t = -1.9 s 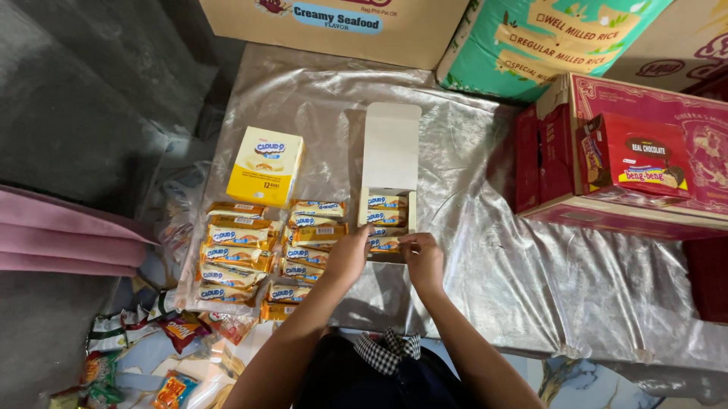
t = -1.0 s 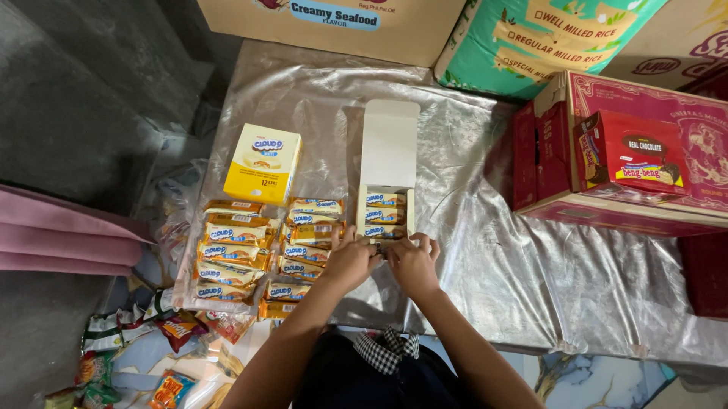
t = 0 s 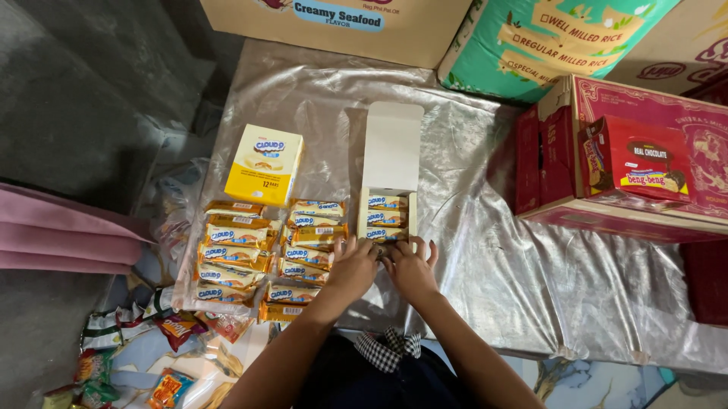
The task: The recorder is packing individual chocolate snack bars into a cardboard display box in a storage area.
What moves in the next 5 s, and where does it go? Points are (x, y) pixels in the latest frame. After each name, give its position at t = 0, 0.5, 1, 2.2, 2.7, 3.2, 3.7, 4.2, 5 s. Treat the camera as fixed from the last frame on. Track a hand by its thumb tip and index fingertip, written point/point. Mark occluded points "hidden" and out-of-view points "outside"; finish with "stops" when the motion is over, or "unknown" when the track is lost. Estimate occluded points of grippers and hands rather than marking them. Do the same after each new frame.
Cloud 9 snack bar: (304, 273) (304, 273) (304, 273) (304, 273) (296, 274) (298, 275) (299, 274) (299, 262) (365, 236)
left hand: (378, 263)/(375, 249) (378, 268)/(381, 252) (376, 266)/(370, 261) (301, 258)/(297, 239) (285, 274)/(291, 258) (284, 271)/(290, 259) (287, 268)/(293, 256) (291, 265)/(295, 253) (351, 239)/(352, 224)
right hand: (385, 261)/(388, 249) (384, 261)/(392, 244) (385, 260)/(390, 251) (343, 252)/(337, 242) (325, 284)/(309, 267) (323, 287)/(309, 265) (323, 288)/(308, 268) (317, 277)/(307, 257) (389, 241)/(389, 230)

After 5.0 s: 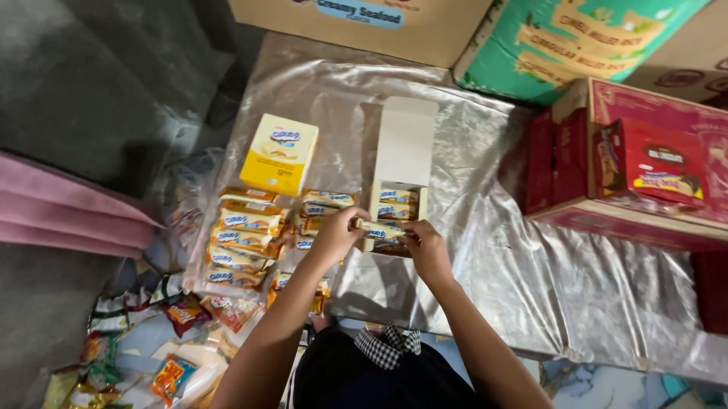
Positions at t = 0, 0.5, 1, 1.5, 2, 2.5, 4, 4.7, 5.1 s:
Cloud 9 snack bar: (381, 231) (398, 242) (394, 243) (395, 247) (395, 251) (395, 250) (387, 250) stops
left hand: (366, 233)/(367, 219) (376, 237)/(383, 230) (380, 236)/(384, 227) (376, 244)/(386, 242) (375, 256)/(385, 243) (388, 261)/(392, 236) (285, 252)/(298, 239) (290, 257)/(300, 242) (289, 252)/(304, 234)
right hand: (403, 238)/(404, 227) (419, 245)/(416, 234) (413, 247)/(412, 238) (412, 249)/(410, 244) (402, 273)/(403, 243) (401, 268)/(404, 242) (323, 257)/(322, 241) (326, 268)/(325, 249) (326, 269)/(323, 250)

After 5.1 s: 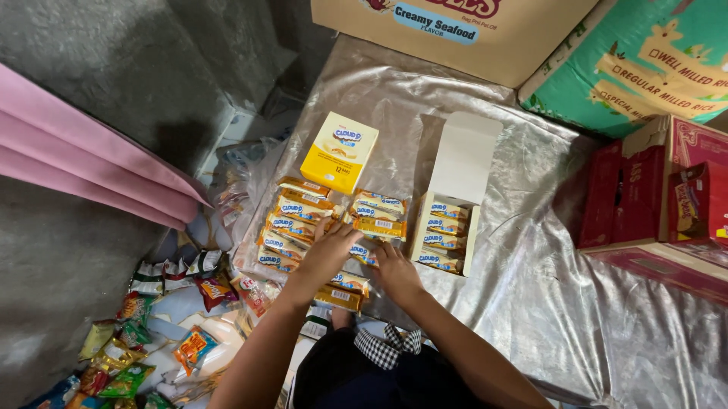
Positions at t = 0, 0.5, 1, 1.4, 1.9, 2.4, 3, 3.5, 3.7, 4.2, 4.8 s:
Cloud 9 snack bar: (363, 253) (392, 235) (438, 241) (448, 243) (454, 244) (454, 245) (455, 247) (454, 247) (455, 248) (443, 246) (443, 246)
left hand: (345, 250)/(362, 235) (380, 238)/(394, 217) (421, 241)/(435, 225) (427, 240)/(441, 229) (429, 240)/(442, 232) (429, 241)/(443, 232) (427, 242)/(438, 233) (424, 243)/(437, 235) (435, 242)/(442, 234) (415, 230)/(421, 217) (366, 231)/(372, 218)
right hand: (374, 272)/(374, 253) (403, 252)/(406, 236) (440, 256)/(443, 238) (455, 260)/(457, 238) (464, 256)/(463, 238) (462, 256)/(462, 241) (460, 259)/(459, 235) (455, 255)/(455, 243) (455, 261)/(454, 242) (441, 245)/(441, 224) (405, 235)/(401, 219)

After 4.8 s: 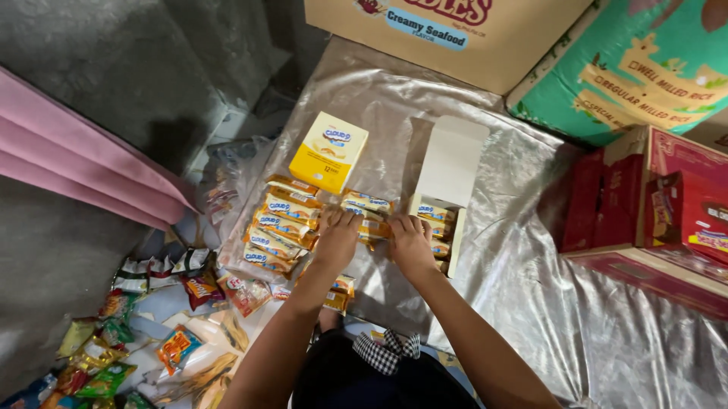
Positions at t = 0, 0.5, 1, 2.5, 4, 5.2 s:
Cloud 9 snack bar: (372, 229) (365, 233) (362, 233) (408, 222) (427, 228) (425, 231)
left hand: (354, 231)/(360, 218) (343, 238)/(353, 220) (336, 234)/(351, 223) (390, 216)/(393, 200) (413, 233)/(423, 216) (407, 232)/(421, 220)
right hand: (393, 236)/(388, 219) (388, 249)/(378, 224) (392, 247)/(379, 226) (420, 242)/(424, 218) (444, 245)/(444, 218) (443, 242)/(439, 221)

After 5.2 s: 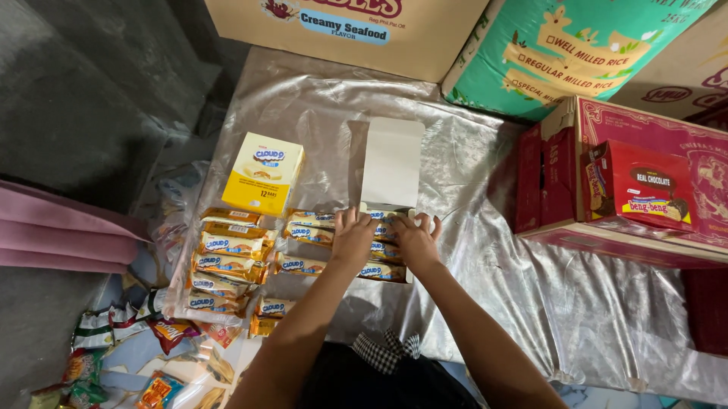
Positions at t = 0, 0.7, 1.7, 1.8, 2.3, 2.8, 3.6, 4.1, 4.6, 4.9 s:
Cloud 9 snack bar: (311, 217) (311, 217) (311, 217) (311, 217) (302, 221) (305, 225) (312, 222) (328, 226) (379, 227) (407, 226)
left hand: (363, 238)/(374, 223) (374, 241)/(377, 222) (306, 229)/(305, 210) (306, 232)/(306, 213) (304, 237)/(304, 215) (299, 236)/(302, 216) (321, 232)/(314, 217) (329, 237)/(329, 216) (374, 238)/(378, 216) (396, 233)/(400, 214)
right hand: (401, 241)/(393, 221) (387, 248)/(392, 227) (354, 235)/(346, 215) (347, 235)/(336, 213) (333, 229)/(329, 208) (339, 224)/(341, 213) (318, 251)/(325, 242) (352, 243)/(369, 215) (391, 236)/(387, 219) (420, 238)/(422, 218)

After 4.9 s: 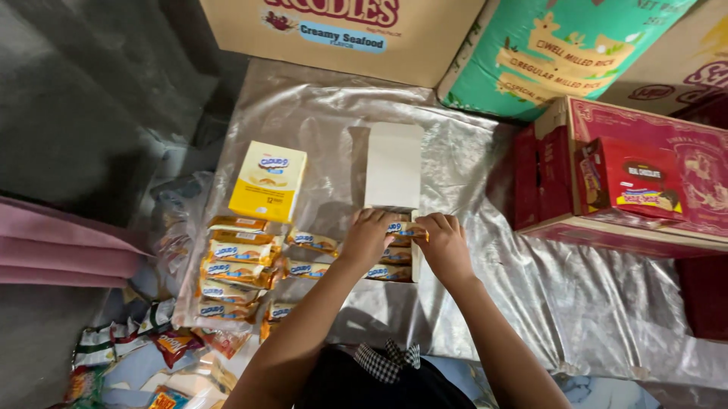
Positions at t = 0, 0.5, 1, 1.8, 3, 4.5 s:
Cloud 9 snack bar: (404, 229) (409, 228) (394, 225) (386, 225) stops
left hand: (393, 236)/(396, 217) (397, 235)/(399, 217) (373, 230)/(380, 216) (364, 237)/(376, 221) (378, 253)/(381, 246) (292, 273)/(296, 259)
right hand: (417, 240)/(418, 221) (422, 237)/(425, 221) (405, 236)/(403, 219) (398, 235)/(397, 222) (398, 259)/(394, 243) (321, 278)/(313, 256)

